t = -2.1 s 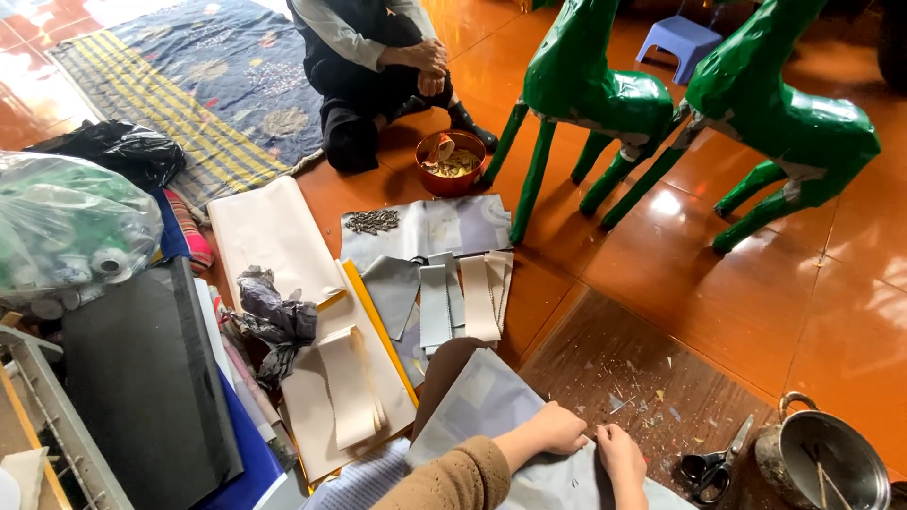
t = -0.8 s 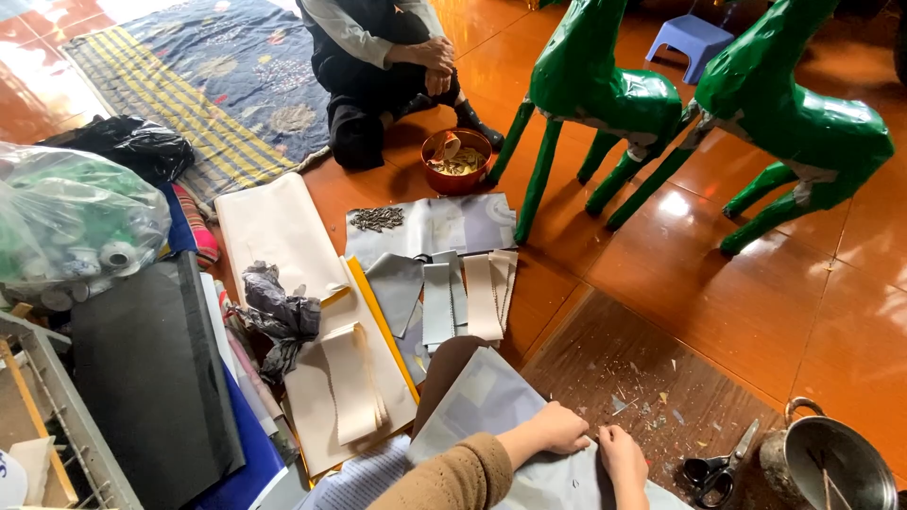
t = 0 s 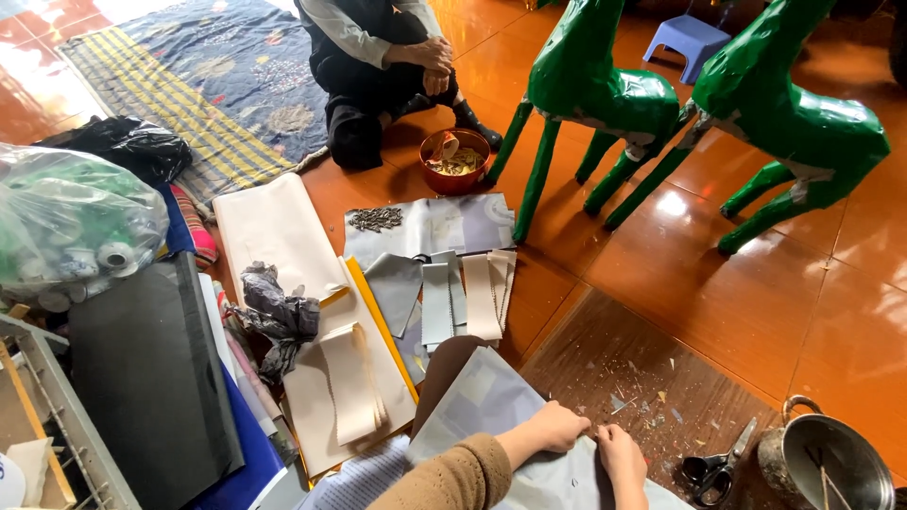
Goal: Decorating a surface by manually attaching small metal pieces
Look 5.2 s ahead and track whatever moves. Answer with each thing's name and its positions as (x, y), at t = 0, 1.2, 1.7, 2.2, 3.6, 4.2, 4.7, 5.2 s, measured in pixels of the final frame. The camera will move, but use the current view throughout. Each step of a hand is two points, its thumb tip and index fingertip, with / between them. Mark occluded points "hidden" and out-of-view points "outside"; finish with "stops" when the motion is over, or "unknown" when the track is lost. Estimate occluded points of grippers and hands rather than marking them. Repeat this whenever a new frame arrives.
large folded grey paper sheet: (524, 446) (522, 444) (523, 445) (525, 445) (522, 445) (521, 446) (534, 469) (529, 459)
left hand: (576, 433)/(578, 436) (587, 435)/(575, 436) (589, 438)/(574, 437) stops

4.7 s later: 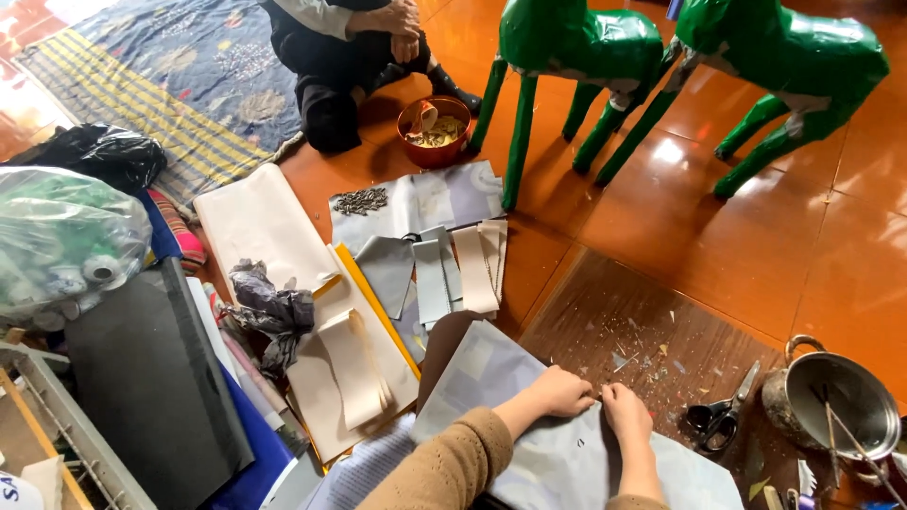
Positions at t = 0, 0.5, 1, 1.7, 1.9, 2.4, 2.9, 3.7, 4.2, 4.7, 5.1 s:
large folded grey paper sheet: (539, 433) (534, 423) (535, 419) stops

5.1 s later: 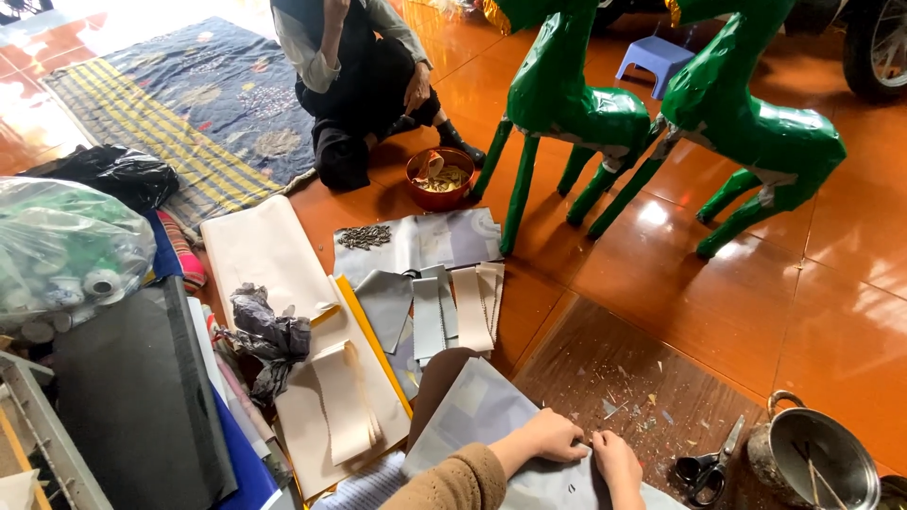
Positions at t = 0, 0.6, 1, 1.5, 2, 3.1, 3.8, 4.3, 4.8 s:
large folded grey paper sheet: (527, 466) (524, 459) (529, 465) (529, 470) (532, 482) (503, 443) stops
left hand: (587, 453)/(572, 446) (586, 454)/(579, 445) (588, 455)/(578, 446) (589, 459)/(576, 450) (584, 458)/(572, 449) (561, 390)/(565, 391) (524, 244)/(523, 237) (522, 219)/(514, 202) (516, 223)/(504, 208)
right hand: (595, 432)/(596, 447) (595, 433)/(598, 451) (597, 433)/(599, 449) (595, 435)/(597, 450) (597, 438)/(599, 452) (592, 437)/(594, 451) (590, 390)/(592, 402) (585, 392)/(584, 400) (585, 400)/(584, 409)

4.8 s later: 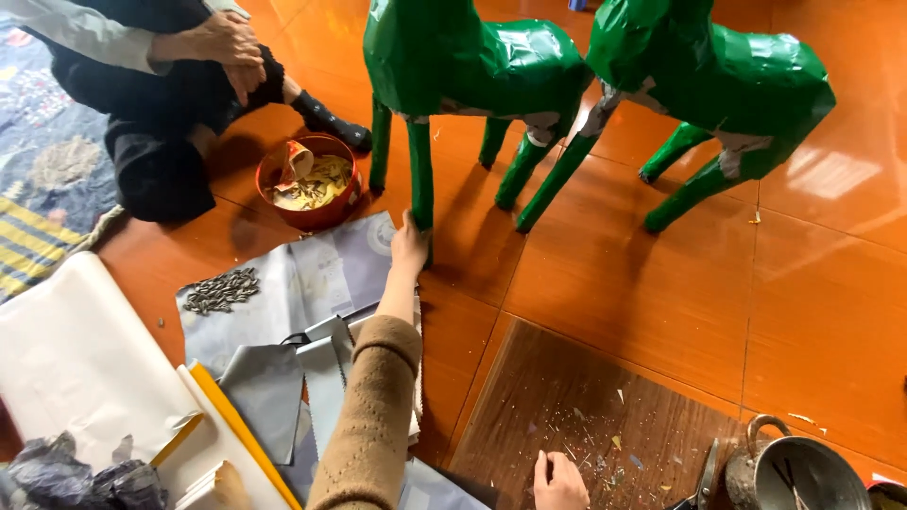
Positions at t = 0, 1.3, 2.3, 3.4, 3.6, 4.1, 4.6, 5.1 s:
green paper horse: (465, 68) (395, 198) stops
large folded grey paper sheet: (432, 493) outside outside outside outside outside stops
left hand: (426, 230)/(407, 213) outside stops
right hand: (545, 451)/(544, 464) (536, 485)/(533, 482) (546, 489)/(544, 487) (547, 484)/(547, 481) (546, 486)/(547, 484) (545, 489)/(545, 490) stops

